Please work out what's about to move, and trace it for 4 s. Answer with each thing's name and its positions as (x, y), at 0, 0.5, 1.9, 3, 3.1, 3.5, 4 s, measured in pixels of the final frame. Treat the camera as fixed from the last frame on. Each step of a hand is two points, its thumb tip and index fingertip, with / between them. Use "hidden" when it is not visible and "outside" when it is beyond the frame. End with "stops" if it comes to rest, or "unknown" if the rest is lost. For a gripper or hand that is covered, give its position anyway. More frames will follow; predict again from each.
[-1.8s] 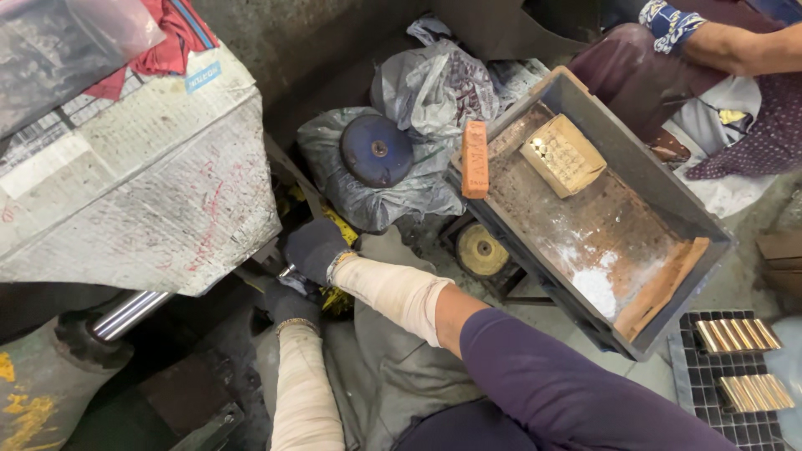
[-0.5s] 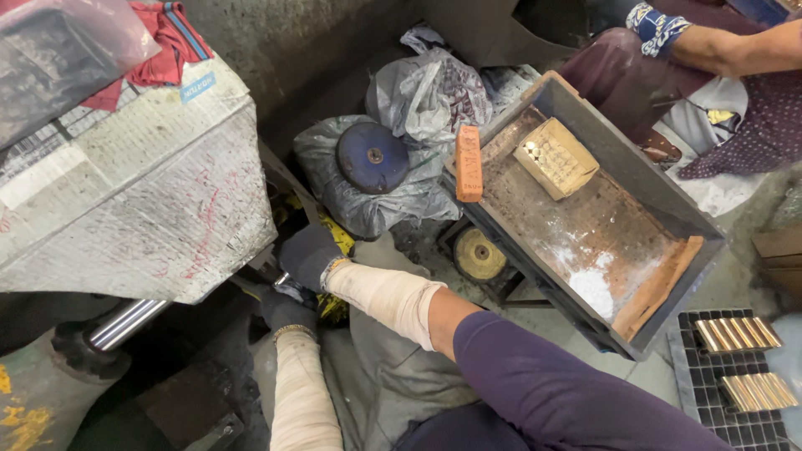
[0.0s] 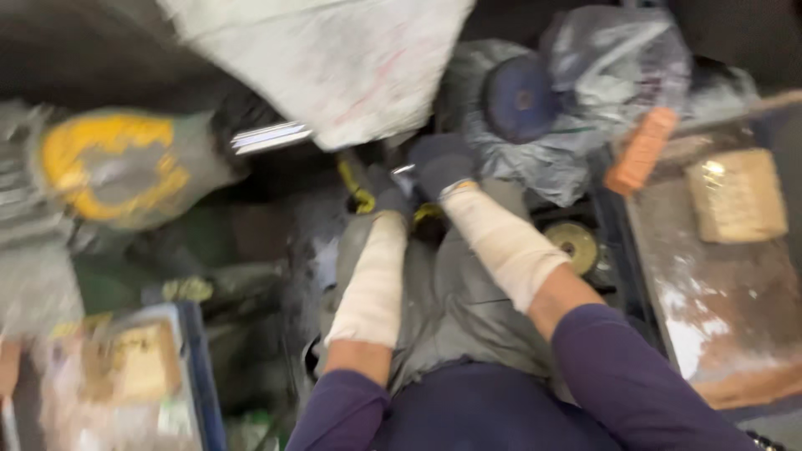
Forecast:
wooden holder stick: (414, 167) (386, 165) (372, 162) stops
small brass cap: (401, 170) (374, 168) (363, 166) stops
left hand: (356, 172)/(375, 172) (363, 161)/(389, 156) (345, 163)/(366, 155) (347, 157)/(369, 148) (345, 157)/(367, 150) (353, 159)/(373, 154) (344, 159)/(365, 151)
right hand: (419, 166)/(422, 165) (393, 161)/(399, 161) (392, 154)/(393, 154) stops

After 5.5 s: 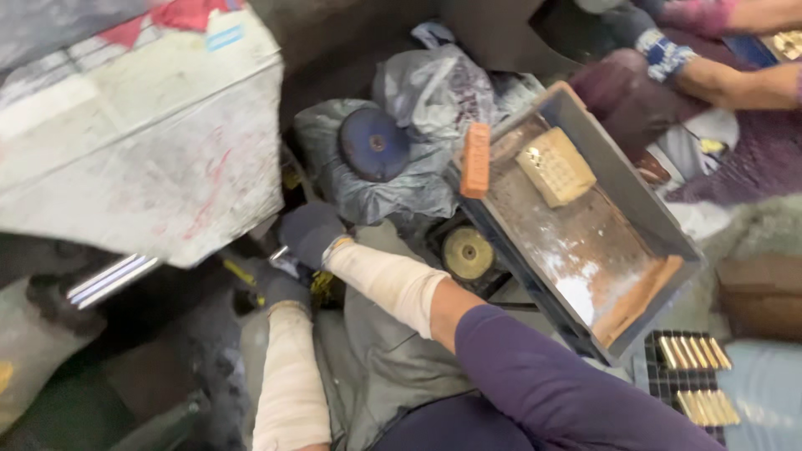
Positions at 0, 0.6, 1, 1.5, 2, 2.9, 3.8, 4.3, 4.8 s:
wooden holder stick: (287, 248) (285, 251) (284, 250) (282, 253) (283, 252) (285, 253) (282, 253) (310, 257) (328, 254)
small brass cap: (277, 254) (276, 256) (274, 256) (273, 259) (274, 258) (276, 259) (269, 260) (297, 263) (316, 260)
left hand: (290, 244)/(302, 239) (263, 261)/(279, 250) (269, 258)/(287, 245) (266, 256)/(285, 241) (264, 254)/(286, 236) (268, 255)/(291, 240) (282, 260)/(269, 259) (302, 265)/(284, 265) (335, 269)/(321, 267)
right hand: (294, 240)/(296, 240) (295, 239)/(296, 238) (294, 241)/(296, 241) (293, 241)/(295, 241) (294, 239)/(296, 239) (294, 241)/(296, 241) (293, 259)/(294, 257) (315, 262)/(314, 259) (326, 255)/(328, 254)

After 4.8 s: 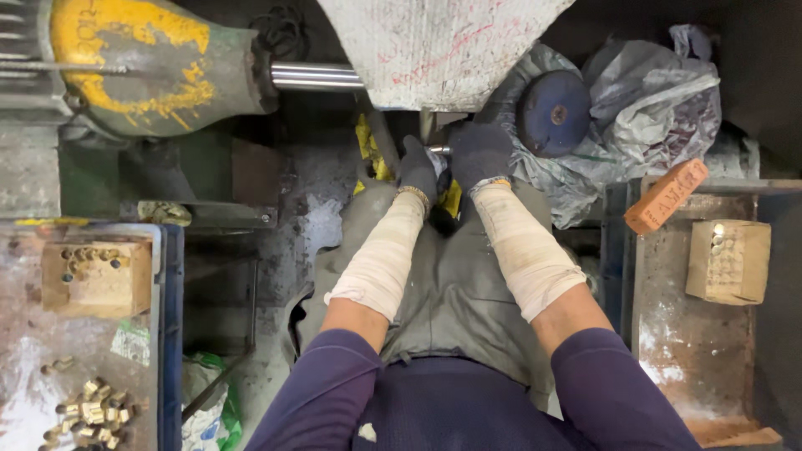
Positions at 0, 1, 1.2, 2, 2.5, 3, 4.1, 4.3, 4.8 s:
wooden holder stick: (451, 150) (456, 147) (456, 145) (456, 137) (458, 134) (458, 134) (457, 132) (455, 133) (445, 156)
small brass cap: (437, 149) (443, 147) (443, 145) (444, 137) (446, 134) (446, 133) (444, 132) (443, 133) (437, 143)
left hand: (440, 169)/(428, 160) (436, 143)/(440, 156) (431, 139)/(439, 152) (444, 137)/(423, 132) (445, 134)/(426, 127) (443, 132)/(425, 127) (440, 128)/(423, 125) (440, 130)/(421, 125) (431, 132)/(423, 117)
right hand: (460, 146)/(461, 147) (464, 146)/(466, 147) (463, 145)/(464, 145) (461, 143)/(463, 140) (455, 137)/(459, 135) (450, 138)/(458, 136) (447, 139)/(453, 137) (446, 140)/(453, 138) (438, 158)/(441, 150)

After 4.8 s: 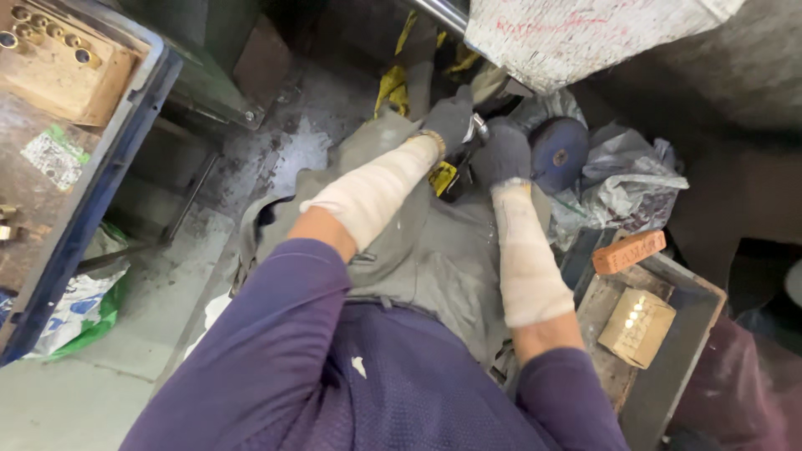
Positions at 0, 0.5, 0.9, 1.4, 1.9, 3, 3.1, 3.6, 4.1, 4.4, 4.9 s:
wooden holder stick: (486, 138) (444, 254) (453, 263) (493, 136) (473, 122) (445, 97) (449, 96) stops
small brass cap: (479, 124) (474, 210) (483, 220) (480, 124) (461, 118) (438, 92) (442, 90) stops
left hand: (475, 112)/(472, 96) (507, 189)/(506, 196) (493, 216)/(524, 198) (477, 120)/(478, 97) (456, 117)/(442, 116) (424, 91)/(419, 87) (430, 82)/(433, 96) (422, 61)/(440, 91) (423, 64)/(439, 93) (417, 63)/(440, 86) (435, 74)/(430, 87)
right hand: (479, 136)/(484, 131) (445, 249)/(427, 229) (447, 269)/(431, 240) (494, 144)/(494, 135) (496, 117)/(496, 118) (485, 97)/(481, 99) (486, 96)/(482, 99) (488, 94)/(485, 97) (490, 96)/(486, 97) (488, 97)/(484, 99) (480, 99)/(476, 99)

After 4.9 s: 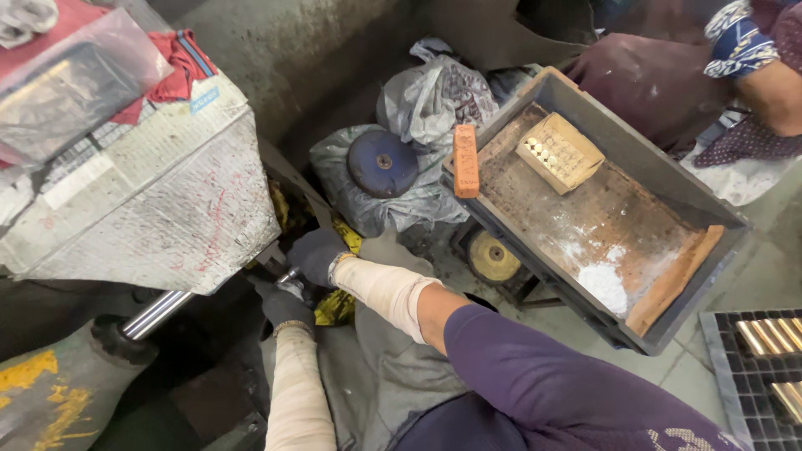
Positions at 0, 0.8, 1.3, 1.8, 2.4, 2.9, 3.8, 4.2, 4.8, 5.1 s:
wooden holder stick: (297, 271) outside outside outside outside outside (337, 417) (356, 368) outside outside
small brass cap: (286, 277) (329, 439) outside outside hidden hidden hidden hidden hidden hidden
left hand: (277, 269)/(290, 271) outside/(315, 439) outside outside outside outside outside outside outside outside
right hand: (304, 267)/(303, 267) outside/(281, 450) (339, 445)/(308, 411) (333, 418)/(311, 392) (320, 447)/(298, 427) outside/(298, 448) (337, 443)/(325, 414) (358, 393)/(342, 370) outside outside

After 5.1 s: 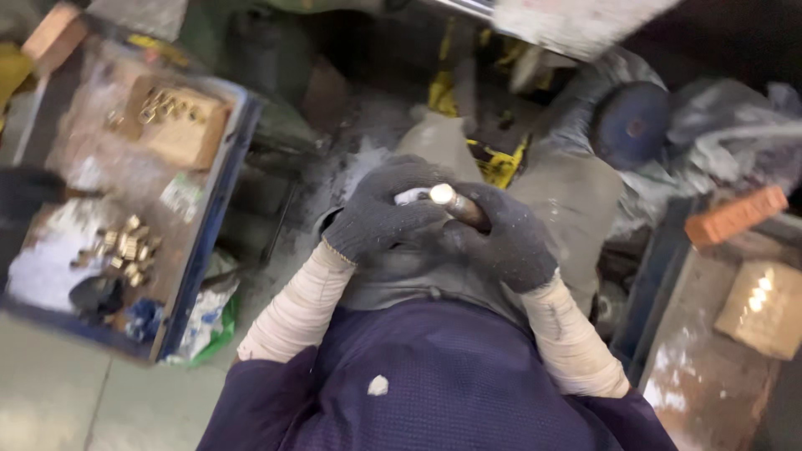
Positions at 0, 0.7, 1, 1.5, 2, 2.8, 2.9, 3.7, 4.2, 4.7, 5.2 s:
orange polishing compound bar: (736, 215) (736, 215) (736, 215) (736, 215) (767, 157) (493, 94) (495, 95) (682, 94) (700, 123) (738, 142) (738, 142)
wooden holder stick: (467, 210) (518, 219) (501, 227) (457, 134) (490, 114) (451, 124) (456, 125) (460, 106) (485, 100) (481, 105) (503, 132)
small brass cap: (442, 195) (494, 202) (474, 223) (429, 129) (466, 102) (424, 113) (430, 116) (442, 93) (470, 86) (466, 89) (510, 116)
left hand: (443, 215)/(449, 179) (470, 211)/(480, 190) (497, 253)/(516, 235) (457, 160)/(475, 136) (486, 136)/(508, 118) (448, 138)/(457, 120) (449, 143)/(460, 123) (456, 126)/(466, 111) (487, 121)/(492, 112) (482, 123)/(485, 109) (496, 145)/(492, 129)
right hand: (450, 233)/(456, 191) (505, 233)/(518, 188) (487, 246)/(507, 175) (689, 202)/(705, 199) (716, 150)/(784, 163) (499, 65)/(487, 79) (499, 67)/(488, 80) (680, 79)/(722, 89) (673, 120)/(738, 115) (679, 83)/(727, 77) (495, 136)/(482, 94)

